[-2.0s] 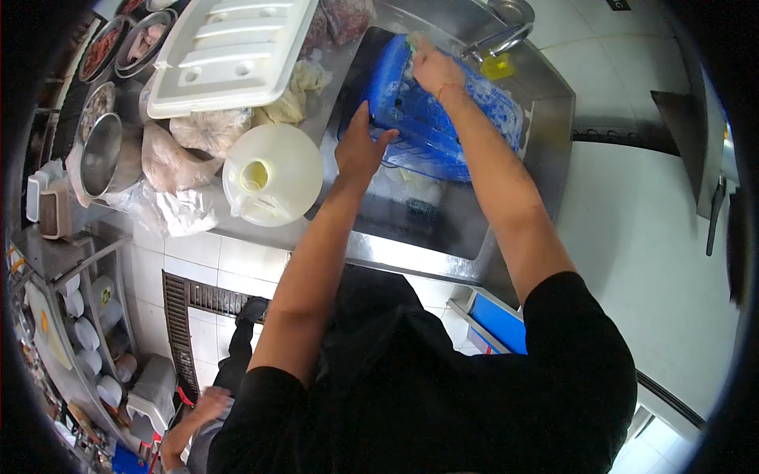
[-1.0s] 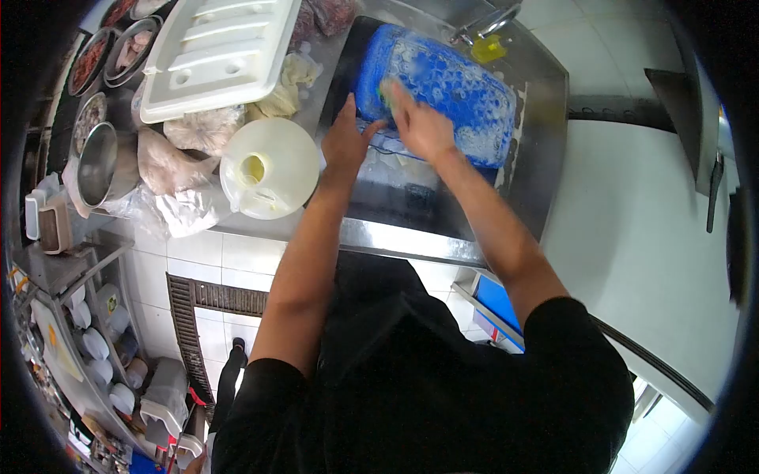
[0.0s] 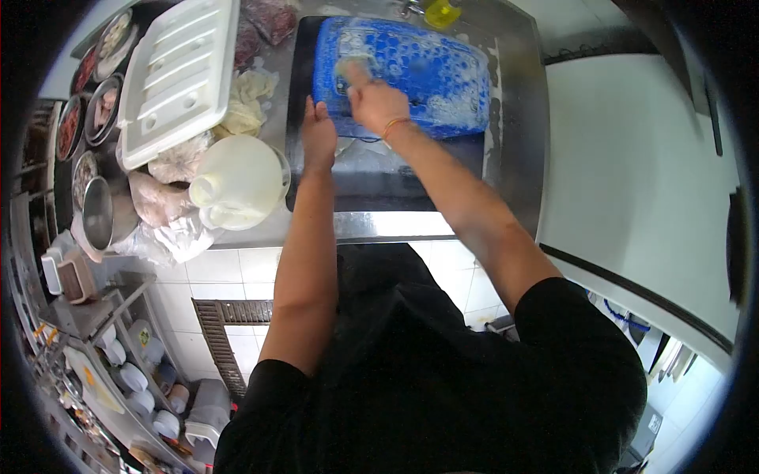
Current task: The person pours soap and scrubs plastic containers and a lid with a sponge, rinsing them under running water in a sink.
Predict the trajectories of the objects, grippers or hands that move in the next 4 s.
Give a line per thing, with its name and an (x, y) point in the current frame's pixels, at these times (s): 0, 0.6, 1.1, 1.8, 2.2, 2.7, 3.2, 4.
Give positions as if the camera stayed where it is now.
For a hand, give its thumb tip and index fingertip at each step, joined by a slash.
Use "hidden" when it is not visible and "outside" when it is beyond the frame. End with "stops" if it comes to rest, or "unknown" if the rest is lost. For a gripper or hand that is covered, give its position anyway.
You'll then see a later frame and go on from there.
green scrub brush: (352, 73) (428, 106) (412, 75) (429, 96) (351, 74) (374, 44) (348, 66) (386, 88)
left hand: (322, 101)/(310, 97) (326, 98)/(309, 90) (328, 101)/(308, 95) (327, 99)/(312, 92) (326, 102)/(311, 95) (327, 100)/(311, 93) (330, 128)/(313, 122) (330, 135)/(315, 127)
right hand: (351, 93)/(350, 65) (428, 129)/(436, 100) (404, 99)/(412, 71) (433, 114)/(439, 88) (360, 96)/(360, 67) (374, 65)/(379, 42) (354, 92)/(352, 65) (387, 109)/(385, 78)

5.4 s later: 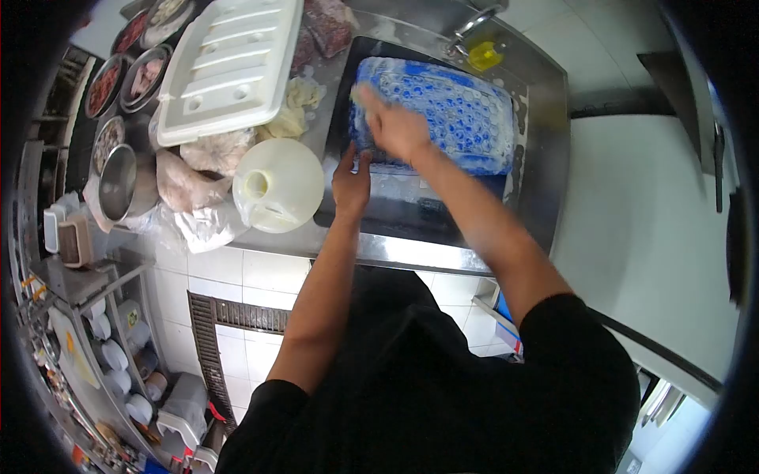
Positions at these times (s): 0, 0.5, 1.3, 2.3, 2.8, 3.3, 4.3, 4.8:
green scrub brush: (363, 97) (497, 99) (404, 132) (463, 157) (504, 163) (406, 161) (487, 82) (356, 73)
left hand: (367, 153)/(353, 145) (369, 150)/(353, 139) (371, 151)/(360, 139) (382, 157)/(379, 133) (390, 167)/(386, 137) (391, 164)/(386, 137) (385, 171)/(384, 142) (380, 195)/(375, 160)
right hand: (372, 116)/(368, 91) (491, 104)/(503, 92) (423, 160)/(428, 128) (471, 183)/(484, 158) (501, 182)/(520, 169) (426, 190)/(445, 167) (493, 93)/(504, 82) (373, 93)/(365, 72)

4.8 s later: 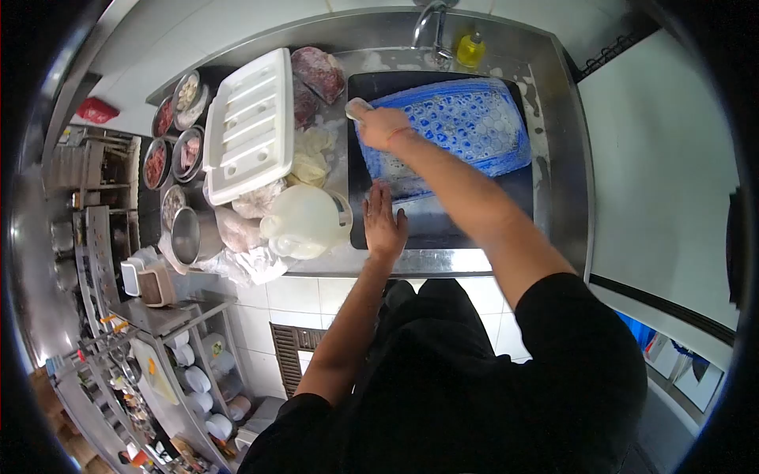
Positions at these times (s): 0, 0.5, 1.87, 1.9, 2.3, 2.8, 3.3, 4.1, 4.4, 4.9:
blue plastic container: (446, 134) (441, 136) (445, 128) (445, 128) (445, 128) (435, 135) (431, 133) (503, 156) stops
green scrub brush: (357, 110) (377, 130) (447, 214) stops
white plastic lid: (249, 124) (249, 124) (249, 124) (249, 124) (249, 124) (249, 124) (249, 124) (286, 114) (330, 130) (424, 141)
chrome swivel faucet: (427, 21) (427, 21) (439, 25) (442, 25) (461, 24) (447, 33) stops
left hand: (399, 213)/(385, 184) (373, 202)/(379, 196) (448, 34)/(427, 47) (451, 35)/(431, 49) (476, 39)/(462, 53) (449, 110)/(430, 90) (428, 115)/(408, 91) (350, 188)/(336, 171) (374, 224)/(368, 202) (365, 187)/(374, 183)
right hand: (365, 126)/(356, 109) (376, 149)/(364, 130) (450, 63)/(450, 66) (449, 64)/(449, 67) (449, 63)/(452, 64) (424, 76)/(423, 79) (401, 81)/(399, 87) (311, 108)/(310, 106) (366, 137)/(366, 126) (436, 174)/(431, 175)

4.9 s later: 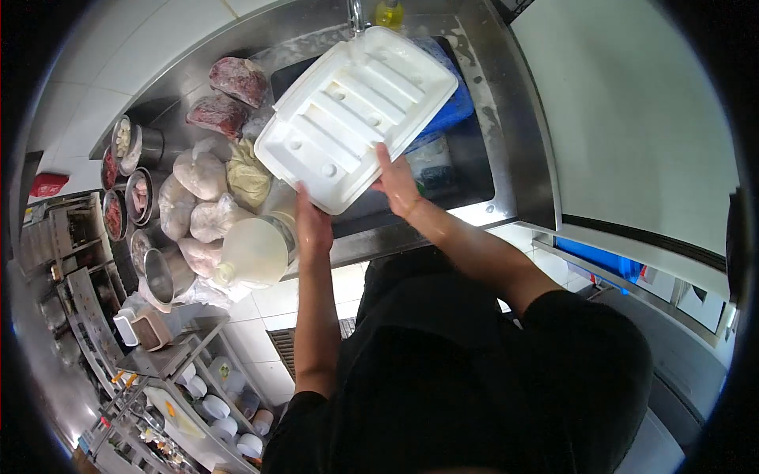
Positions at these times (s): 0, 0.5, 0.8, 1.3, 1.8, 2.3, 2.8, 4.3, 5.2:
white plastic lid: (356, 118) (352, 107) (352, 106) (357, 116) (352, 109) (347, 107) (342, 109) (337, 113) (355, 102)
blue-green sponge: (436, 178) (436, 178) (439, 175) (395, 42) (344, 80) (316, 92) (341, 45) (266, 98) (342, 163)
left hand: (304, 182)/(315, 174) (306, 158)/(290, 163) (305, 157)/(288, 160) (310, 161)/(294, 166) (305, 154)/(280, 155) (301, 152)/(277, 159) (307, 152)/(288, 161) (292, 161)/(283, 158) (311, 148)/(301, 148)
right hand: (373, 150)/(369, 151) (433, 174)/(432, 167) (441, 187)/(443, 180) (381, 51)/(388, 24) (344, 88)/(333, 74) (313, 105)/(307, 93) (327, 56)/(331, 41) (271, 110)/(267, 105) (354, 171)/(338, 156)

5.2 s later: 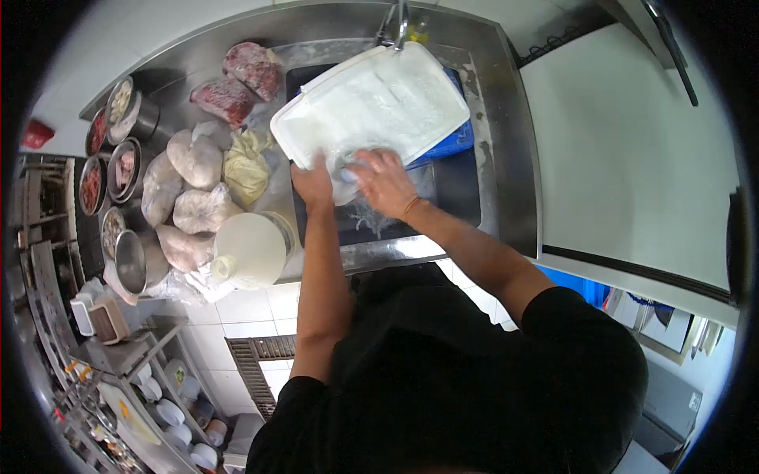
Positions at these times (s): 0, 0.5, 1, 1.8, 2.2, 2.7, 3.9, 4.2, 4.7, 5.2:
blue-green sponge: (356, 172) (429, 76) (402, 106) (384, 87) (393, 94) (403, 100) (336, 154) (432, 99) (397, 74) (454, 95)
left hand: (322, 152)/(309, 151) (326, 152)/(306, 149) (318, 152)/(299, 157) (315, 155)/(299, 162) (316, 158)/(299, 163) (312, 160)/(297, 163) (318, 151)/(299, 160) (320, 152)/(299, 160) (317, 153)/(298, 159) (305, 146)/(287, 144)
right hand: (364, 182)/(352, 165) (418, 81)/(419, 62) (404, 114)/(403, 101) (383, 90)/(383, 85) (388, 96)/(389, 91) (403, 104)/(402, 97) (343, 168)/(330, 151) (433, 110)/(430, 92) (386, 85)/(386, 67) (449, 100)/(454, 90)

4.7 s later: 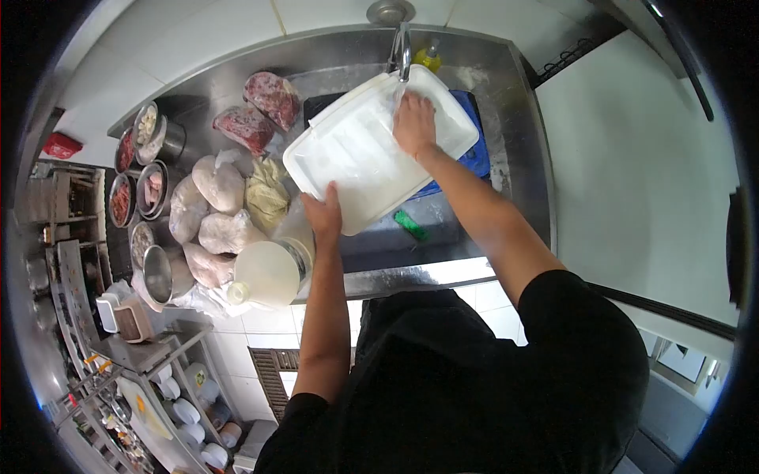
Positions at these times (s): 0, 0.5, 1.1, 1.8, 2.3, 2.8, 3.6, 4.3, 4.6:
white plastic lid: (377, 147) (366, 154) (315, 182) (404, 210) (415, 159) (403, 159) (400, 162) (397, 160) (404, 164)
blue-green sponge: (408, 103) (465, 122) (437, 150) (484, 133) (504, 131) (392, 141) (357, 152) (312, 177) (316, 143)
left hand: (332, 183)/(315, 188) (316, 181)/(300, 178) (252, 214)/(225, 200) (300, 245)/(295, 209) (316, 204)/(319, 190) (339, 189)/(341, 193) (344, 188)/(329, 187) (312, 200)/(327, 190) (328, 191)/(331, 186)
right hand: (397, 115)/(396, 96) (460, 128)/(466, 116) (436, 147)/(433, 145) (499, 136)/(476, 135) (502, 136)/(493, 131) (381, 162)/(384, 136) (352, 158)/(355, 154) (321, 188)/(309, 185) (320, 156)/(315, 149)

